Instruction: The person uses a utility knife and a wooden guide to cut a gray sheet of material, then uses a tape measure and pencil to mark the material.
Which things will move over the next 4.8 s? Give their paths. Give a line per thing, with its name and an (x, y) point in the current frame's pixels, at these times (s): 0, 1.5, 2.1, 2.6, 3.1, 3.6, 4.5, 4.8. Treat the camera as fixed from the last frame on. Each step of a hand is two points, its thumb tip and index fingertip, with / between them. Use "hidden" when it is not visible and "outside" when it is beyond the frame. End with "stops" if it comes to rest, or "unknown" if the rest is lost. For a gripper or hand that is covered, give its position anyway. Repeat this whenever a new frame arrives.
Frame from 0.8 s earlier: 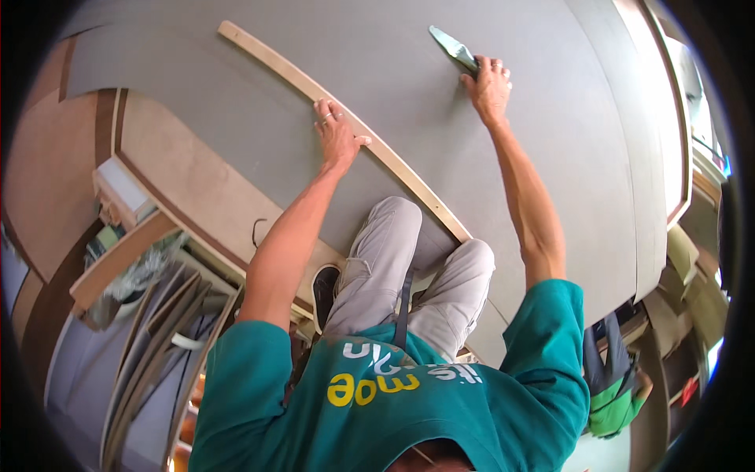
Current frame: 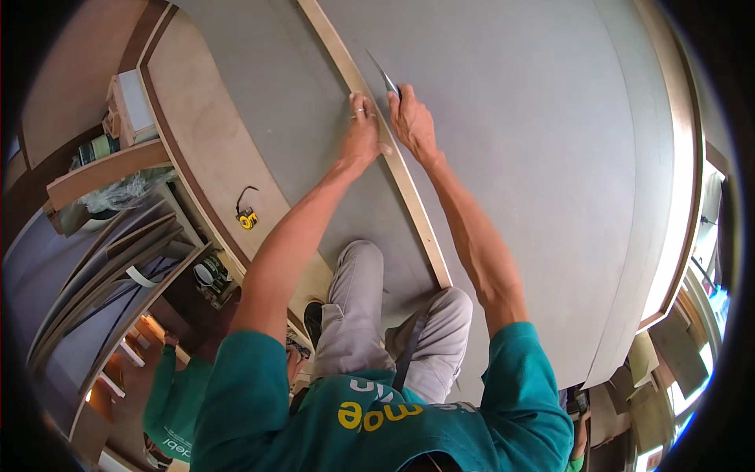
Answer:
utility knife with a long steel blade: (390, 85) hidden (386, 92) (376, 86) (413, 129) (351, 49) (358, 44) (372, 85)
left hand: (386, 146)/(364, 99) (404, 145)/(386, 95) (391, 151)/(373, 102) stops
right hand: (392, 93)/(399, 92) (383, 86)/(399, 67) (387, 103)/(399, 105) (374, 98)/(387, 93) (410, 139)/(422, 138) (349, 58)/(363, 59) (359, 56)/(373, 57) (378, 103)/(392, 99)

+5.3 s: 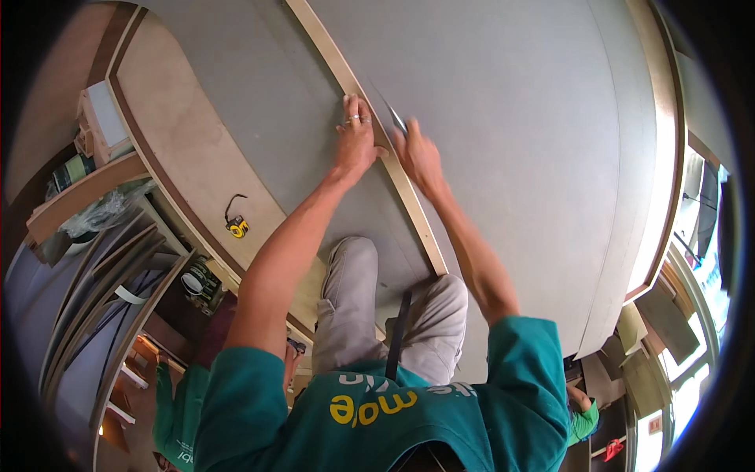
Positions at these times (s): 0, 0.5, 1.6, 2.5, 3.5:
utility knife with a long steel blade: (399, 122) (379, 106) (433, 223) (364, 75) (387, 114)
right hand: (397, 136)/(409, 134) (380, 123)/(393, 117) (426, 223)/(439, 213) (366, 92)/(380, 87) (387, 128)/(399, 117)

